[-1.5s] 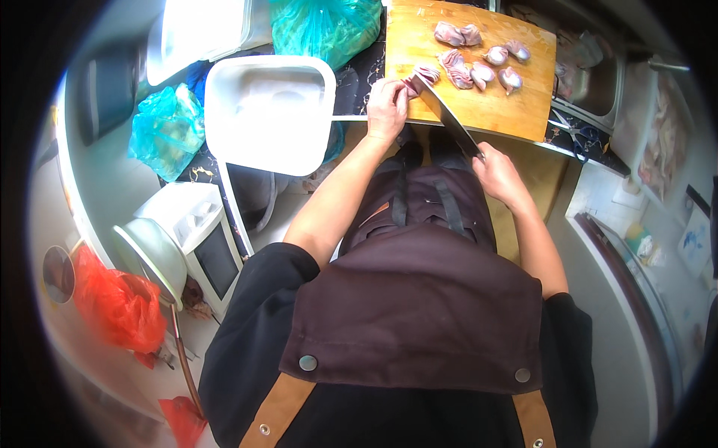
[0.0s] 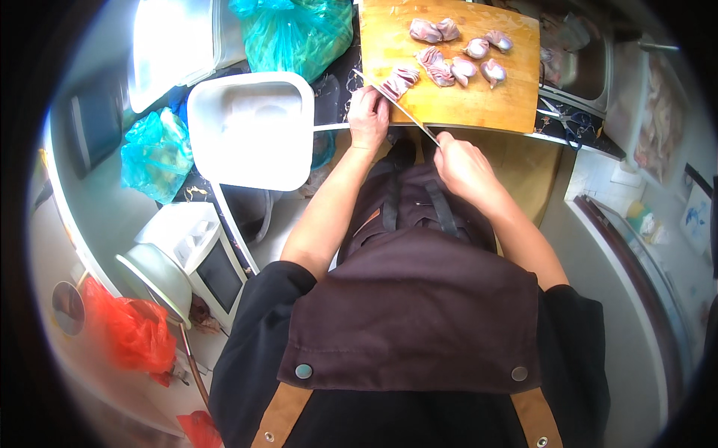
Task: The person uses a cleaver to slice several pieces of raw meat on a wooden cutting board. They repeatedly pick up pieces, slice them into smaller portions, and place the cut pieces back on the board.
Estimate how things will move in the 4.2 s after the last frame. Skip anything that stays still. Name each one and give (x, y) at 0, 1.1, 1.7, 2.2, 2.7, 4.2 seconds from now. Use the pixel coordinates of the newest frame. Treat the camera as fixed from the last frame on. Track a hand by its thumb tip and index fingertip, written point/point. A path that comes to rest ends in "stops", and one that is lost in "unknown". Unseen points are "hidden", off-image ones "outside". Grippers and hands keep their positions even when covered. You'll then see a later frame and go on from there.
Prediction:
steel cleaver: (408, 115) (411, 108) (399, 99) (386, 82) (459, 130) (455, 111)
sliced raw meat piece: (397, 83) (401, 79) (401, 81) (403, 78) (401, 79) (428, 56)
raw meat piece: (447, 29) (447, 29) (447, 29) (447, 29) (447, 29) (392, 27)
left hand: (384, 98)/(382, 92) (384, 96)/(383, 91) (385, 96)/(384, 93) (386, 92)/(385, 90) (396, 93)/(385, 71) (416, 34)/(396, 34)
right hand: (440, 152)/(444, 150) (446, 146)/(451, 145) (435, 140)/(440, 141) (419, 121)/(423, 121) (491, 171)/(495, 171) (480, 156)/(483, 156)

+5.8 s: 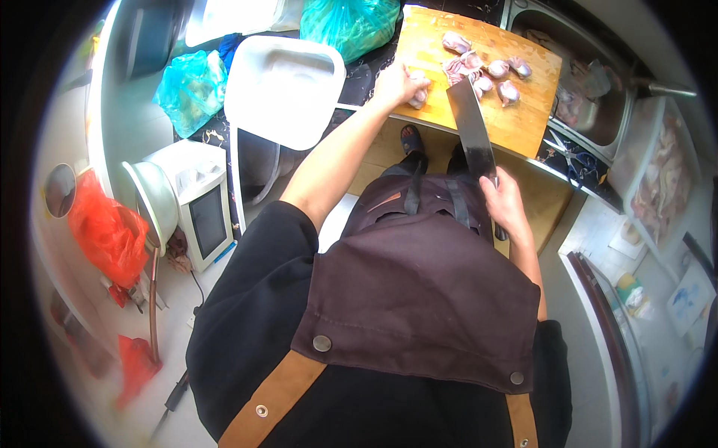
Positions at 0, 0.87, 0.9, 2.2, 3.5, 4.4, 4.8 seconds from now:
steel cleaver: (472, 131) (450, 120) (452, 119) (451, 120) (438, 106) (408, 70) (421, 83)
left hand: (427, 83)/(412, 80) (419, 81)/(412, 75) (421, 82)/(413, 74) (422, 89)/(413, 78) (415, 92)/(408, 81) stops
right hand: (482, 179)/(485, 182) (467, 165)/(471, 165) (467, 165)/(471, 165) (460, 164)/(464, 162) (444, 149)/(447, 148) (426, 117)/(431, 117) (437, 130)/(441, 128)

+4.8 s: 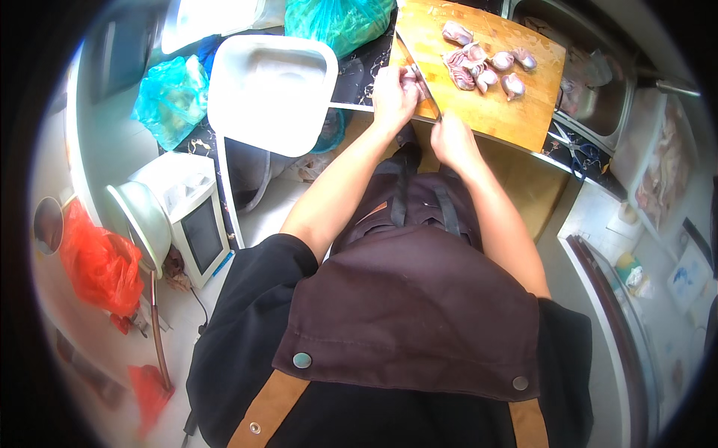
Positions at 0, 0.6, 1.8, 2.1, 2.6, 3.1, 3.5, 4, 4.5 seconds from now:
steel cleaver: (420, 76) (462, 83) (433, 93) (411, 68) (466, 108) (439, 97) (414, 71) (415, 67) (466, 106)
raw meat piece: (413, 81) (416, 71) (416, 75) (420, 72) stops
left hand: (413, 82)/(404, 72) (409, 83)/(412, 62) (418, 88)/(424, 73) stops
right hand: (439, 126)/(442, 122) (476, 130)/(478, 128) (459, 133)/(462, 129) (444, 114)/(447, 109) (488, 153)/(487, 147) (470, 142)/(472, 133) (450, 118)/(451, 113) (449, 113)/(450, 108) (490, 153)/(490, 145)

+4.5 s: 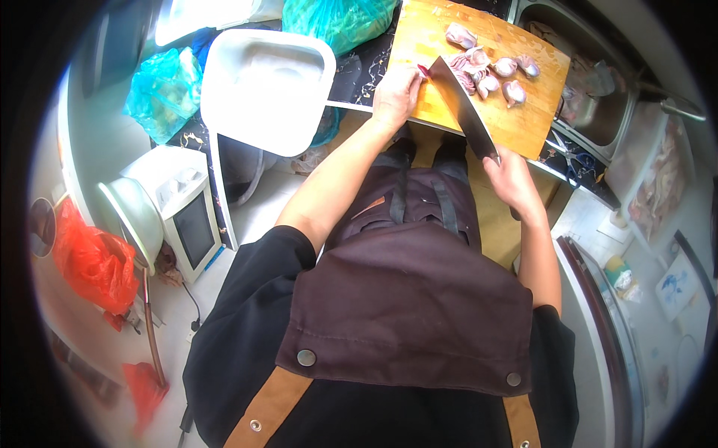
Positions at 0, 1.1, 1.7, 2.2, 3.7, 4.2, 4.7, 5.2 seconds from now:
steel cleaver: (466, 111) (410, 70) (434, 85) (457, 111) (420, 88) (441, 102) (466, 106) (419, 95)
left hand: (420, 79)/(421, 73) (417, 83)/(420, 72) (418, 80)/(417, 73) (416, 81)/(417, 74) (409, 83)/(416, 72) (406, 86)/(414, 75) (417, 81)/(419, 74) (404, 88)/(403, 82)
right hand: (487, 159)/(487, 151) (445, 119)/(448, 117) (461, 128)/(461, 125) (482, 159)/(481, 149) (458, 130)/(459, 127) (467, 137)/(467, 131) (489, 149)/(488, 142) (455, 147)/(456, 131)

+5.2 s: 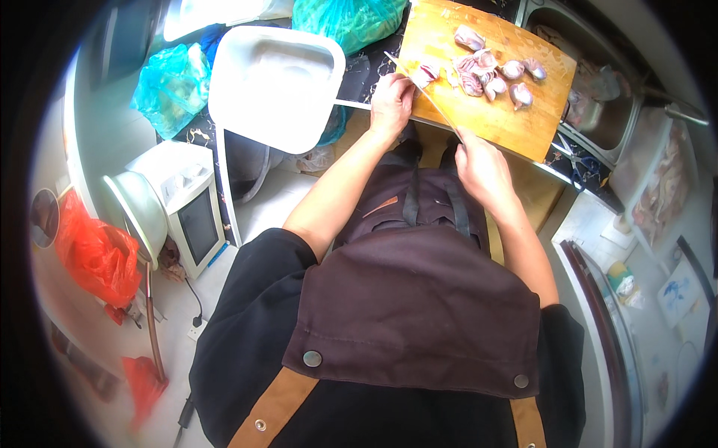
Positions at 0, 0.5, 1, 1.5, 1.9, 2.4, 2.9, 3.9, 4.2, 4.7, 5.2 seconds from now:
steel cleaver: (426, 96) (423, 102) (419, 97) (455, 117) (428, 107) (404, 87) (409, 88) (422, 103) (401, 86) (415, 89) (469, 127)
right hand: (462, 148)/(463, 132) (458, 148)/(458, 139) (453, 142)/(456, 136) (477, 160)/(477, 152) (466, 153)/(467, 148) (448, 130)/(447, 124) (449, 129)/(449, 123) (459, 145)/(460, 141) (445, 130)/(445, 128) (449, 130)/(451, 126) (495, 171)/(493, 167)

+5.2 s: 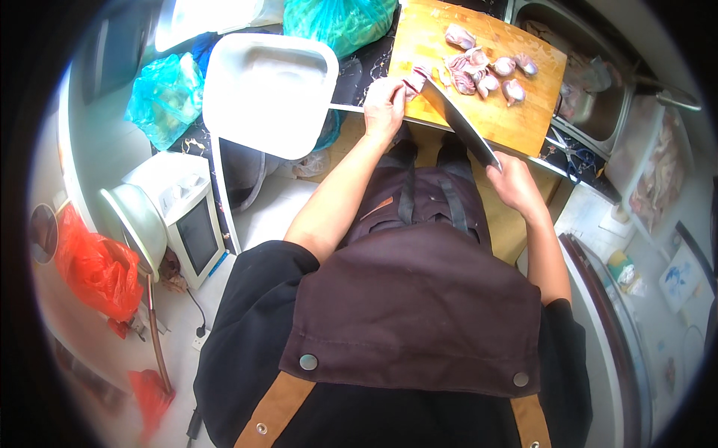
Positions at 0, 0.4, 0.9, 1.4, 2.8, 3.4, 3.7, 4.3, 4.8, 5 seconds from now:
steel cleaver: (463, 125) (419, 104) (397, 89) (401, 91) (430, 102) (414, 87) (425, 101) (456, 136) (491, 145) (482, 144)
raw meat piece: (414, 83) (418, 79) (421, 75) (421, 74) (412, 70) (413, 69) (412, 70) (417, 80) (472, 78) (472, 78)
left hand: (402, 90)/(401, 84) (402, 92)/(401, 86) (397, 95)/(397, 88) (398, 94)/(397, 87) (404, 95)/(403, 90) (403, 94)/(403, 89) (403, 95)/(403, 90) (408, 91)/(405, 78) (448, 54)/(436, 43) (458, 39)/(460, 29)
right hand: (491, 168)/(490, 164) (455, 149)/(454, 136) (441, 133)/(440, 129) (441, 132)/(441, 126) (461, 141)/(466, 143) (448, 129)/(454, 132) (455, 140)/(457, 139) (481, 178)/(483, 176) (502, 198)/(502, 195) (498, 199)/(498, 195)

